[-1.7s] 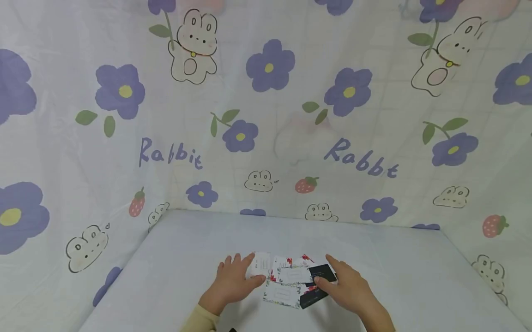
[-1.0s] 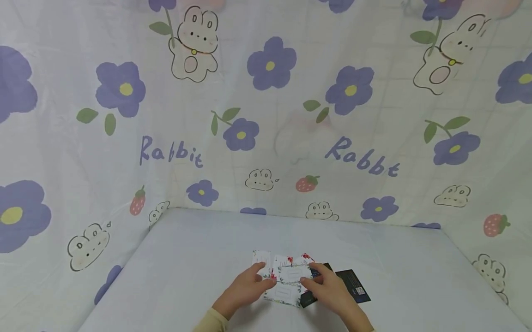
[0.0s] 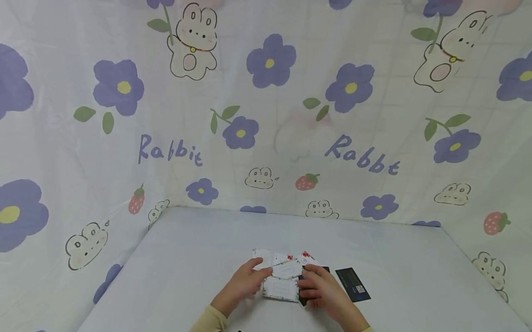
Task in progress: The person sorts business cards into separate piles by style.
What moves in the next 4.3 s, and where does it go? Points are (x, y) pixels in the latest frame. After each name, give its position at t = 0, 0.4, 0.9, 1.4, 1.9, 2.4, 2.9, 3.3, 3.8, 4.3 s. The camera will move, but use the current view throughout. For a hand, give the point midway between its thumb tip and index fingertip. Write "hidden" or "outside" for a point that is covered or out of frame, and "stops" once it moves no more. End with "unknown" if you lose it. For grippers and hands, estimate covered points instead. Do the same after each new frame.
white card with green leaf border: (281, 289) (283, 282) (285, 278) (282, 280) (276, 295) (272, 310) stops
left hand: (272, 255) (270, 249) (270, 244) (268, 246) (264, 260) (262, 274) (264, 277) (262, 261) (259, 235) (254, 234)
right hand: (305, 259) (307, 254) (310, 250) (307, 252) (300, 266) (296, 280) (296, 280) (301, 271) (327, 237) (335, 234)

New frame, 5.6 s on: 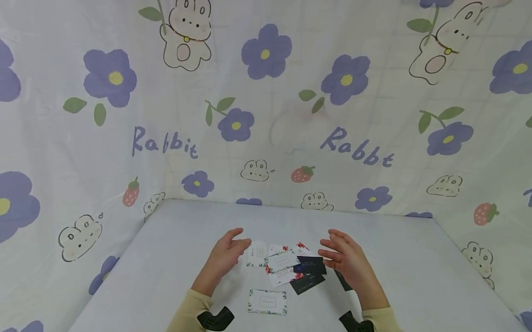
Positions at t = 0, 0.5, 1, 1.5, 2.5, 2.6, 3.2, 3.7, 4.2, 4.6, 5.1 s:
white card with green leaf border: (283, 260) (283, 260) (283, 261) (282, 261) (282, 263) (283, 264) (275, 275) (271, 280) stops
left hand: (253, 228) (263, 238) (270, 243) (268, 244) (267, 242) (267, 242) (266, 248) (260, 250) stops
right hand: (329, 225) (321, 229) (301, 231) (297, 232) (306, 237) (307, 238) (302, 248) (297, 252) stops

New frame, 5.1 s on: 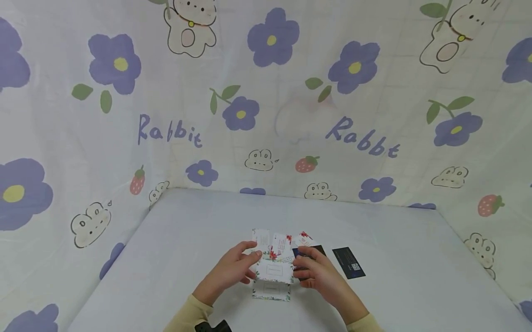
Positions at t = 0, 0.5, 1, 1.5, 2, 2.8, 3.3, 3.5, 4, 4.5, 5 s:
white card with green leaf border: (275, 271) (273, 279) (271, 286) stops
left hand: (265, 241) (265, 247) (265, 252) (265, 254) (265, 253) (255, 236) (253, 234) (253, 234) (254, 235) (258, 241) (250, 239)
right hand: (299, 245) (296, 251) (293, 255) (294, 255) (294, 255) (314, 240) (320, 237) (319, 237) (317, 238) (297, 225) (267, 214)

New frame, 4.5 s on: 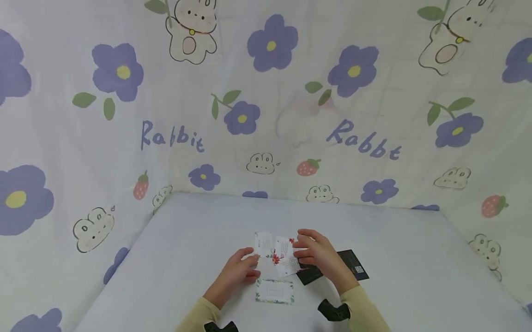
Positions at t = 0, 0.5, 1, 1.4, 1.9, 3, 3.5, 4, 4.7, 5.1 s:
white text card with green leaves: (264, 244) (264, 244) (265, 243) (261, 245) (256, 250) (255, 250) (263, 253) (274, 261) (278, 268) (278, 271)
left hand: (261, 244) (252, 241) (245, 240) (233, 236) (231, 230) (231, 231) (239, 230) (250, 233) (256, 237) (258, 239)
right hand: (299, 227) (270, 217) (261, 215) (268, 216) (275, 222) (278, 223) (288, 229) (302, 237) (304, 241) (302, 245)

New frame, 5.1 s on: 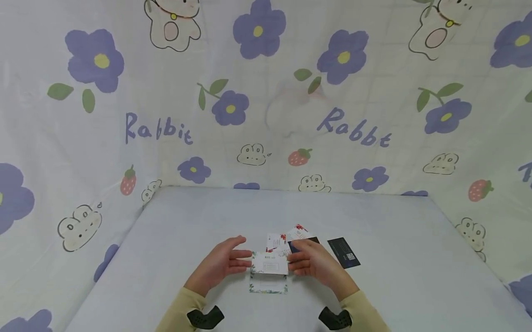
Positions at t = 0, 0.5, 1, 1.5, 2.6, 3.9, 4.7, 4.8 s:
white text card with green leaves: (270, 263) (269, 275) (269, 279) stops
left hand: (250, 232) (253, 239) (257, 243) (259, 245) (237, 225) (239, 226) (268, 228) (270, 230)
right hand: (294, 236) (290, 243) (288, 248) (288, 248) (328, 221) (324, 221) (285, 227) (283, 227)

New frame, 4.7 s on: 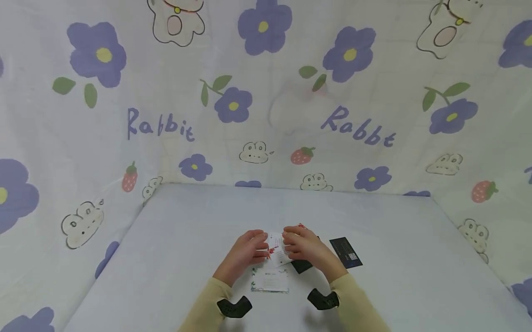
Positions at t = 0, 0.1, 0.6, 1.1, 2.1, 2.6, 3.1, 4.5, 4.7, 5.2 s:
white card with red flowers: (279, 255) (280, 255) (284, 254) (283, 252) (282, 249) (283, 247) (298, 249) (306, 270) (309, 273) (312, 278)
left hand: (270, 227) (272, 229) (274, 233) (271, 232) (264, 225) (266, 224) (278, 229) (297, 257) (299, 260) (302, 263)
right hand: (287, 226) (285, 226) (299, 224) (301, 223) (304, 221) (312, 224) (317, 234) (321, 258) (322, 258) (324, 262)

